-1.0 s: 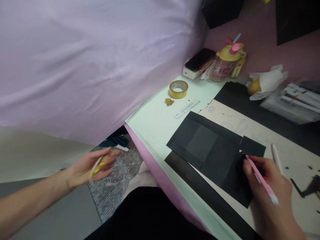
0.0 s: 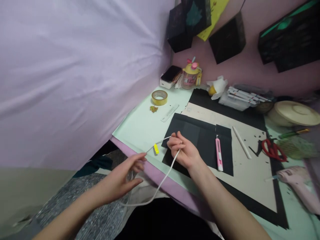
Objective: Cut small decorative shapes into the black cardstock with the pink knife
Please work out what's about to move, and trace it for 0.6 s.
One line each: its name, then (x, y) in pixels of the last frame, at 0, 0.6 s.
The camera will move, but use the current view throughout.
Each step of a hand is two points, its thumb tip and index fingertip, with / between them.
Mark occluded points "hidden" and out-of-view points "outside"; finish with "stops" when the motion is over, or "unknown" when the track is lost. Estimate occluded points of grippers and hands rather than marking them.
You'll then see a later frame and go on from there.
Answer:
white cable with yellow tag: (162, 179) (201, 120)
left hand: (142, 180)/(148, 159) (185, 124)/(181, 128)
right hand: (177, 132)/(177, 135) (208, 133)/(203, 137)

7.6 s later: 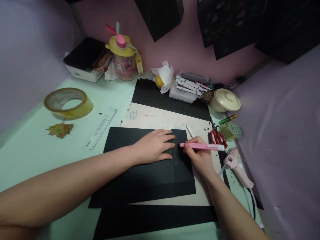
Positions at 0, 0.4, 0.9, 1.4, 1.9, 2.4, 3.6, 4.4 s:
pink craft knife: (201, 146) (204, 146) (198, 148) (196, 154) (196, 154) (196, 152) (193, 158) (191, 156)
right hand: (186, 144)/(187, 147) (188, 140)/(187, 144) (185, 142)/(184, 144) (183, 146)/(181, 145) (185, 146)/(183, 147) (184, 145)/(182, 145) (181, 147)/(180, 147) (180, 147)/(178, 145)

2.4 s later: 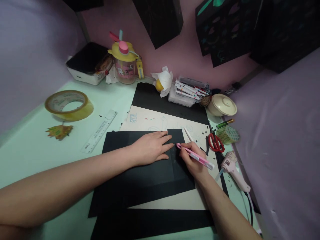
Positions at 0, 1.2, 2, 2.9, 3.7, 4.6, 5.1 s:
pink craft knife: (194, 155) (192, 161) (190, 160) (192, 160) (192, 160) (198, 155) (196, 152)

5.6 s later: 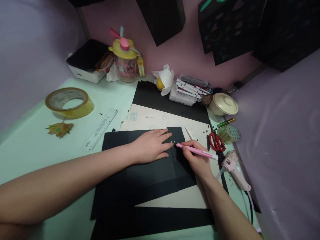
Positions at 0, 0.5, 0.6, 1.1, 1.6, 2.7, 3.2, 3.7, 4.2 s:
pink craft knife: (197, 151) (196, 151) (198, 151) (197, 151) (196, 151) (195, 151) (200, 151) (205, 150) (211, 144)
left hand: (168, 156)/(172, 144) (168, 156)/(172, 144) (168, 155)/(172, 144) (168, 156)/(172, 144) (168, 156)/(172, 144) (168, 155)/(172, 144) (168, 156)/(173, 144) (169, 153)/(173, 132) (169, 151)/(176, 128)
right hand: (184, 146)/(182, 147) (184, 146)/(182, 145) (186, 145)/(183, 144) (184, 146)/(182, 145) (184, 146)/(182, 145) (183, 146)/(181, 146) (188, 143)/(185, 142) (194, 141)/(193, 135) (204, 139)/(201, 133)

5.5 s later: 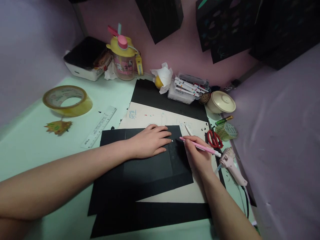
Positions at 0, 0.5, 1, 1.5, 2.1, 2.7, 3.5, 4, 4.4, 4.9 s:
black cardstock sheet: (144, 167) (142, 168) (139, 166) (140, 166) (140, 166) (140, 166) (140, 167) (136, 164) (143, 173) (142, 174)
left hand: (166, 150)/(172, 142) (163, 154)/(172, 145) (162, 156)/(171, 147) (162, 156)/(171, 147) (162, 156)/(171, 147) (162, 156)/(171, 147) (164, 160)/(174, 147) (161, 155)/(170, 145) (165, 158)/(172, 142) (165, 158)/(172, 142)
right hand: (187, 140)/(184, 139) (184, 141)/(181, 141) (183, 146)/(181, 146) (182, 147)/(179, 147) (181, 147)/(178, 147) (181, 147)/(179, 148) (187, 142)/(186, 144) (185, 142)/(185, 141) (183, 140)/(182, 140) (181, 141)/(180, 144)

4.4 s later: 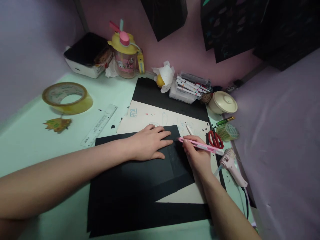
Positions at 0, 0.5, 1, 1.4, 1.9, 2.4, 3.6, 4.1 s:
pink craft knife: (201, 145) (196, 148) (196, 148) (195, 148) (191, 156) (191, 156) (194, 154) (194, 154)
right hand: (184, 140)/(183, 139) (182, 141)/(181, 144) (181, 140)/(180, 144) (181, 141)/(181, 144) (178, 145)/(177, 147) (179, 145)/(179, 149) (180, 144)/(180, 147) (179, 144)/(180, 146)

